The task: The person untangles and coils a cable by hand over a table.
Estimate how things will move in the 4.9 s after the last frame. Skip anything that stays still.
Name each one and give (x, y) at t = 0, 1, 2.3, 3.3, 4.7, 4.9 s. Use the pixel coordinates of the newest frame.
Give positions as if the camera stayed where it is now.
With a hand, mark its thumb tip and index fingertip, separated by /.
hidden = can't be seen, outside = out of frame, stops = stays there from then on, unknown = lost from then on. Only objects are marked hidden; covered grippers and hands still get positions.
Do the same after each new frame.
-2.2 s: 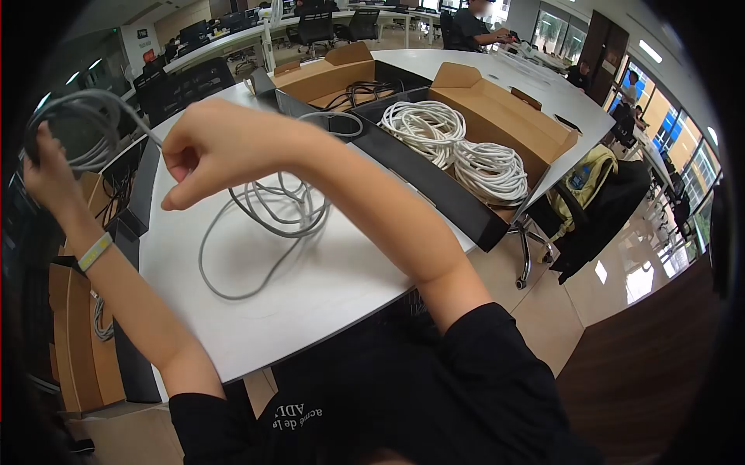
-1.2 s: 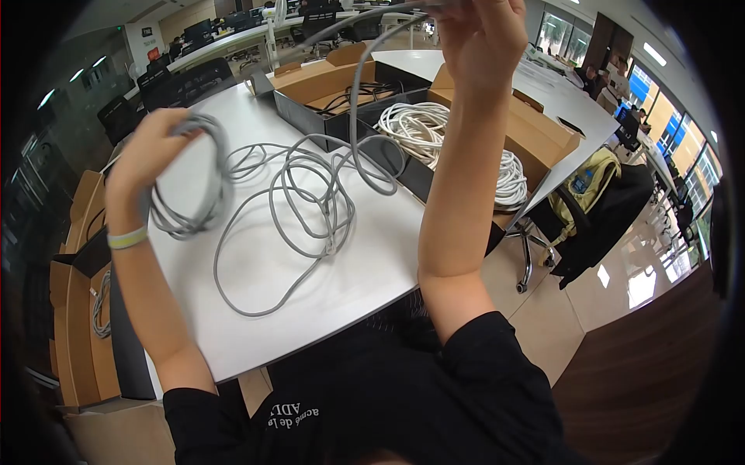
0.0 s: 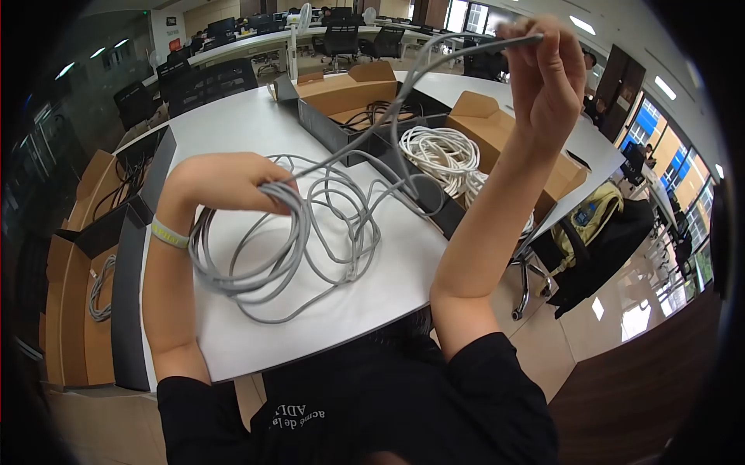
long gray network cable: (293, 227) (29, 244) (122, 136) (150, 168) (252, 154) (233, 144)
right hand: (552, 38)/(527, 29) (197, 208)/(205, 203) outside/(437, 2) (224, 206)/(258, 197) (267, 130)/(268, 123) (251, 152)/(251, 148)

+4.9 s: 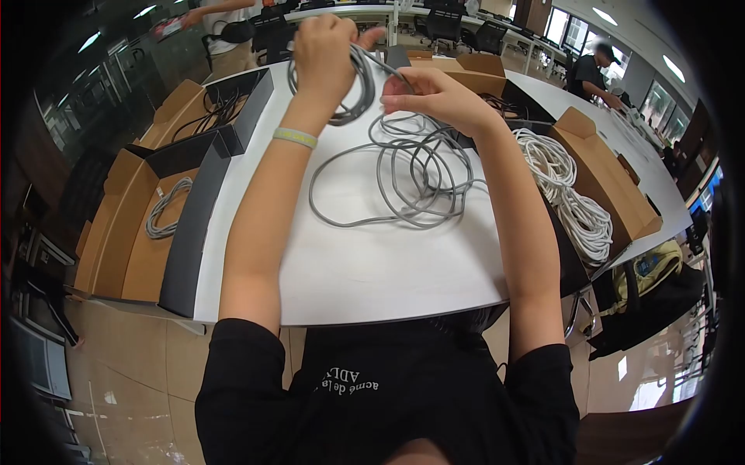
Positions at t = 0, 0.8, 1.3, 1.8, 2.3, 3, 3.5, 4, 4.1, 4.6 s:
long gray network cable: (363, 93) (270, 100) (258, 86) (316, 99) (350, 104) (372, 109) (369, 102) (314, 65) (267, 64) (226, 80)
left hand: (379, 35)/(350, 41) (230, 21)/(254, 33) (249, 9)/(247, 29) outside outside/(412, 15) (393, 38)/(405, 10) (367, 34)/(388, 22) outside outside (171, 19)/(214, 6)
right hand: (384, 105)/(382, 102) (281, 210)/(264, 125) (308, 178)/(260, 159) (370, 121)/(379, 112) (409, 79)/(420, 82) (424, 54)/(426, 43) (391, 69)/(403, 35) (360, 114)/(379, 21) (385, 112)/(385, 43) (381, 142)/(391, 85)

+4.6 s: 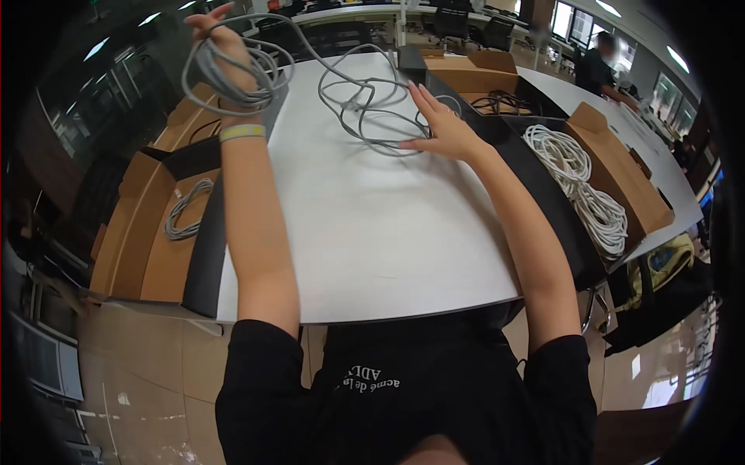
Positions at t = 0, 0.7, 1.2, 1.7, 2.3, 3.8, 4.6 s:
long gray network cable: (250, 79) (385, 89) (433, 101) (419, 109) (430, 98) (464, 98) (612, 64)
left hand: (193, 17)/(234, 6) (406, 28)/(392, 26) (430, 48)/(404, 47) (409, 44)/(394, 36) (427, 52)/(393, 50) outside/(443, 41) (436, 109)/(434, 113)
right hand: (404, 141)/(411, 84) (377, 94)/(388, 57) (457, 51)/(445, 50) (449, 56)/(427, 54) (451, 37)/(445, 39) (506, 28)/(516, 55) (652, 63)/(648, 85)

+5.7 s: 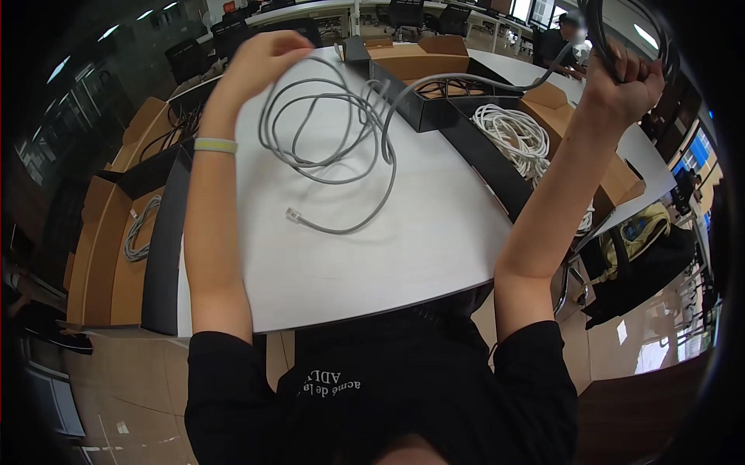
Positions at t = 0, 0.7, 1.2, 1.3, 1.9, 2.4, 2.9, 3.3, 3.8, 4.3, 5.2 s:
long gray network cable: (605, 41) (438, 181) (443, 106) (417, 105) (378, 107) (390, 74) (427, 123) (438, 123) (438, 127) stops
left hand: (308, 53)/(304, 52) (444, 223)/(452, 214) (400, 143)/(392, 139) (375, 104)/(369, 106) (210, 76)/(221, 77) (209, 59)/(208, 79) outside/(485, 452) outside outside outside outside/(475, 459)
right hand: (645, 62)/(636, 76) (658, 67)/(653, 80) (675, 90)/(668, 104) (680, 96)/(672, 110) (686, 126)/(681, 131) (659, 66)/(652, 82) outside/(560, 3) outside outside outside outside

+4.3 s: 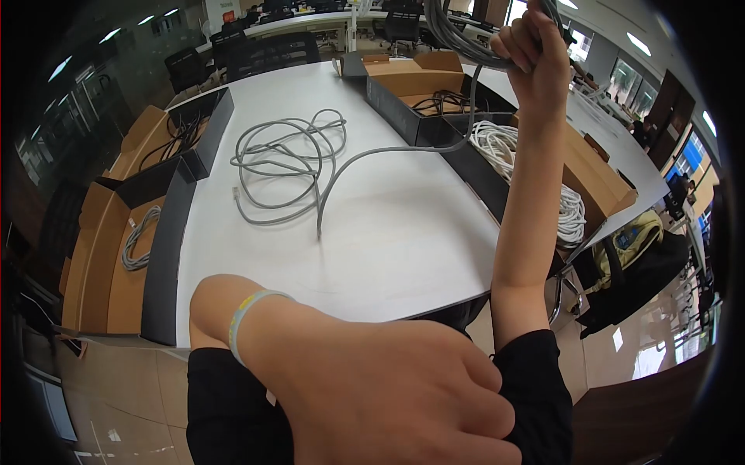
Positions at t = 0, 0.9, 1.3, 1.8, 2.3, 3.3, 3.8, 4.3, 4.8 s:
long gray network cable: (436, 149) (433, 151) (431, 150) (438, 151) (478, 67) (393, 130) (313, 52) (421, 42) (357, 107)
left hand: outside outside/(478, 454) outside/(478, 458) (490, 246)/(483, 248) (397, 77)/(395, 81) (397, 90)/(402, 97) (276, 25)/(306, 34) (301, 29)/(334, 27) (264, 24)/(329, 25)
right hand: (534, 6)/(522, 12) (517, 9)/(505, 14) (513, 10)/(503, 16) (495, 11)/(485, 17) (502, 16)/(491, 21) (400, 88)/(408, 61) (310, 78)/(320, 74) (447, 19)/(425, 23) (383, 65)/(388, 85)

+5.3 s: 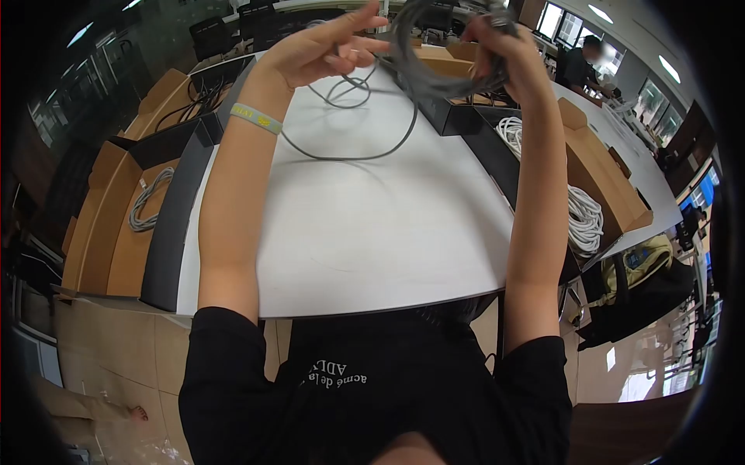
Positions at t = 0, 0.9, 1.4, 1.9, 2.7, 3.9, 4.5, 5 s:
long gray network cable: (431, 70) (384, 112) (344, 2) (410, 30) (455, 26) (596, 41) (438, 48) (415, 79)
left hand: (368, 18)/(387, 30) (404, 62)/(389, 85) (298, 1)/(331, 25) (415, 53)/(406, 53) (356, 43)/(374, 64) (275, 35)/(296, 37) (318, 14)/(335, 32) (326, 33)/(323, 55)
right hand: (477, 22)/(466, 35) (401, 89)/(400, 72) (429, 30)/(417, 29) (440, 40)/(393, 39) (499, 28)/(489, 33) (640, 64)/(638, 68) (471, 5)/(467, 5) (431, 40)/(422, 22)

